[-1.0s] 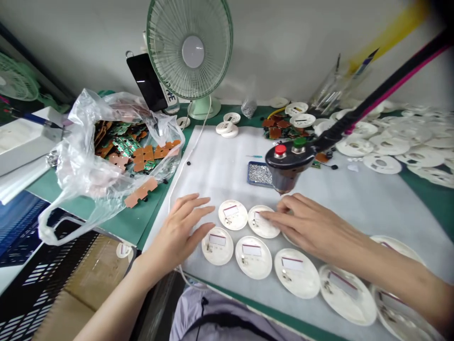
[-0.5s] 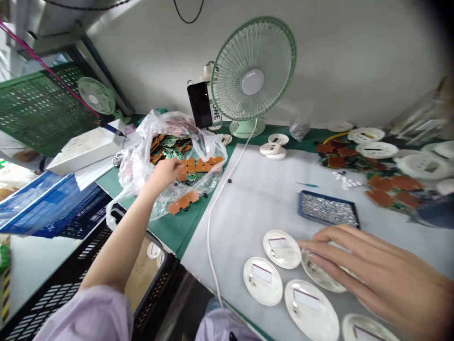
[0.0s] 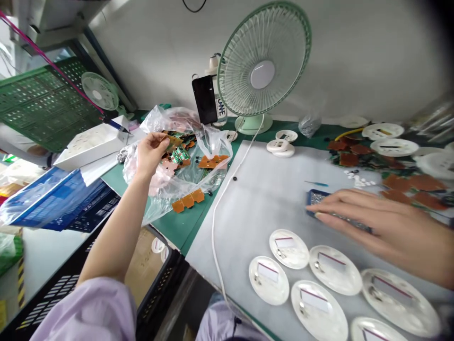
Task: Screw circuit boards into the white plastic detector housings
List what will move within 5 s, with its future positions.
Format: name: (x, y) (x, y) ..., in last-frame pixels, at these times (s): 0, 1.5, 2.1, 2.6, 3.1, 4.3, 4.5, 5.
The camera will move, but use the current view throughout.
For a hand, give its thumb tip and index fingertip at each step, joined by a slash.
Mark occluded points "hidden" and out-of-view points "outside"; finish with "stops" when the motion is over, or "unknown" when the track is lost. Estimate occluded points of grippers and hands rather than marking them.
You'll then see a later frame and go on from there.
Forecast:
left hand: (169, 140)/(166, 138) outside unknown
right hand: (331, 222)/(312, 214) outside unknown

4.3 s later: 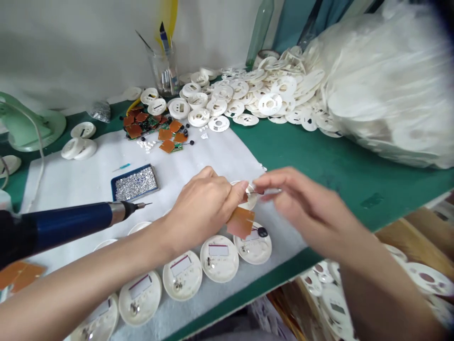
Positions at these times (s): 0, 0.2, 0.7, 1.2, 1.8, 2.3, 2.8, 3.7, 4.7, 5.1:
brown circuit board with wired buzzer: (241, 223) (249, 232) (212, 249) (217, 216) (212, 206) (209, 203) (206, 200) stops
brown circuit board with wired buzzer: hidden hidden hidden (166, 221) (195, 234) (201, 229) (175, 245) (174, 223) (170, 226) (169, 227)
brown circuit board with wired buzzer: (27, 276) (27, 276) (27, 276) (27, 276) (27, 276) (27, 276) (27, 276) (27, 276) (27, 276) (18, 285)
left hand: (249, 187)/(232, 209) (245, 237)/(226, 247) (203, 233)/(193, 257) (168, 212)/(176, 220) (199, 227)/(198, 233) (201, 217)/(202, 228) (180, 237)/(183, 255) (168, 243)/(175, 221) (164, 240)/(171, 229) (6, 286)/(21, 260)
right hand: (260, 195)/(246, 187) (245, 249)/(248, 266) (213, 261)/(219, 243) (213, 229)/(223, 211) (210, 213)/(222, 207) (213, 189)/(209, 192) (181, 249)/(185, 230) (187, 226)/(184, 215) (184, 200)/(185, 191) (191, 219)/(192, 210)

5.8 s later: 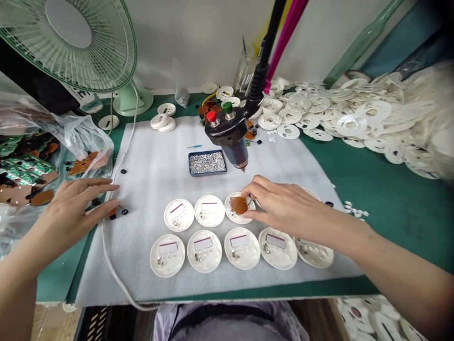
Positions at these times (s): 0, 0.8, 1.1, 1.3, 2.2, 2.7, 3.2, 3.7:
brown circuit board with wired buzzer: (239, 205) (226, 210) (239, 216) hidden hidden hidden hidden hidden
brown circuit board with wired buzzer: (111, 208) (98, 212) (98, 212) (120, 219) (228, 254) (250, 242) (237, 204) (237, 205)
brown circuit board with wired buzzer: (111, 197) (111, 197) (111, 197) hidden hidden (234, 273) (233, 248) (239, 257)
left hand: (119, 199)/(122, 191) (216, 210)/(228, 201) (215, 221)/(218, 199) (120, 202)/(126, 197) (221, 268)/(211, 265) (244, 241)/(227, 263) (251, 229)/(228, 240) (252, 230)/(234, 239)
right hand: (245, 209)/(248, 199) (246, 199)/(231, 198) (241, 220)/(241, 214) unknown

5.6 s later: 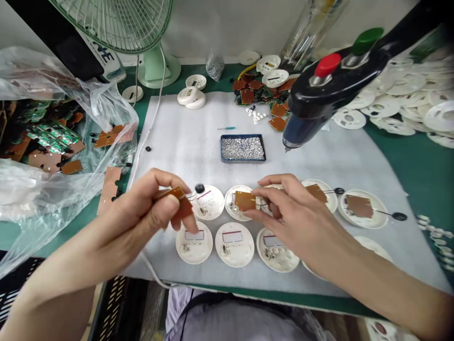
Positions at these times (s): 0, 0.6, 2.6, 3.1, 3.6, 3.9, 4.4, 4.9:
brown circuit board with wired buzzer: hidden (244, 237) (204, 203) stops
brown circuit board with wired buzzer: (113, 175) (113, 175) (113, 175) (113, 175) (182, 217) (276, 277) outside (385, 291)
brown circuit board with wired buzzer: (109, 191) (109, 191) (109, 191) (109, 191) (161, 222) (250, 272) outside outside
brown circuit board with wired buzzer: (105, 207) (105, 207) (105, 207) (105, 207) (136, 228) hidden hidden hidden
right hand: (250, 210)/(254, 196) (247, 206)/(241, 199) (212, 196)/(210, 198) unknown

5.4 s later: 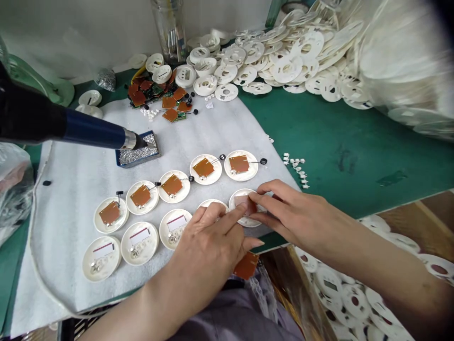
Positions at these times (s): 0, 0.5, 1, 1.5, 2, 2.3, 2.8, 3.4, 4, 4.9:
brown circuit board with wired buzzer: (246, 265) (262, 265) (229, 262) (201, 260) (203, 218) (205, 215) (204, 215) (204, 213) (190, 221) hidden
brown circuit board with wired buzzer: hidden hidden hidden (183, 282) hidden hidden hidden hidden (180, 275) (175, 230)
left hand: (258, 242)/(239, 238) (264, 229)/(251, 237) outside (179, 266)/(182, 294) (191, 272)/(194, 275) (202, 254)/(210, 236) (202, 249)/(210, 223) (207, 248)/(211, 231) (172, 257)/(180, 270) (165, 247)/(172, 222)
right hand: (256, 214)/(251, 202) (274, 233)/(263, 211) (247, 329)/outside (214, 279)/(218, 248) (214, 229)/(227, 215) (212, 227)/(223, 212) (215, 228)/(223, 214) (222, 220)/(214, 206) (181, 283)/(182, 256) (177, 233)/(184, 217)

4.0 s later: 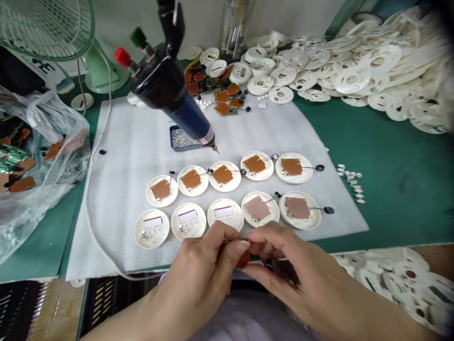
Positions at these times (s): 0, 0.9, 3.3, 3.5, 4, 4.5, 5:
brown circuit board with wired buzzer: (241, 257) (215, 215) hidden hidden hidden hidden (194, 229)
green and brown circuit board: hidden hidden outside outside (37, 227) (103, 194) (161, 285)
green and brown circuit board: hidden hidden outside outside (44, 266) (87, 220) (138, 291)
strip of green circuit boards: hidden hidden hidden hidden (86, 233) (43, 213) (43, 213)
left hand: (242, 237)/(243, 252) (215, 230)/(224, 208) outside outside outside/(46, 243) (66, 236)/(77, 222) (128, 310)/(135, 278)
right hand: (252, 263)/(247, 239) (230, 219)/(233, 205) (88, 212)/(119, 211) outside/(61, 215) outside/(54, 233) (82, 215)/(119, 192) (178, 278)/(172, 278)

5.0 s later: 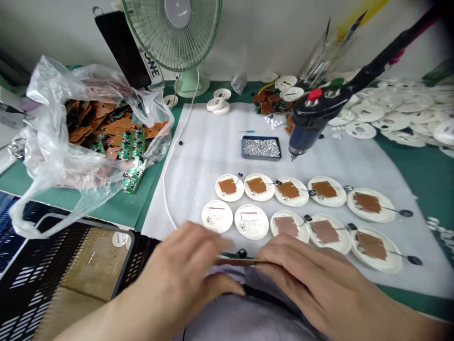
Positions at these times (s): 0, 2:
green and brown circuit board: (254, 262) (252, 218)
green and brown circuit board: (231, 260) (248, 257)
left hand: (234, 270)/(229, 249) (259, 240)/(243, 243)

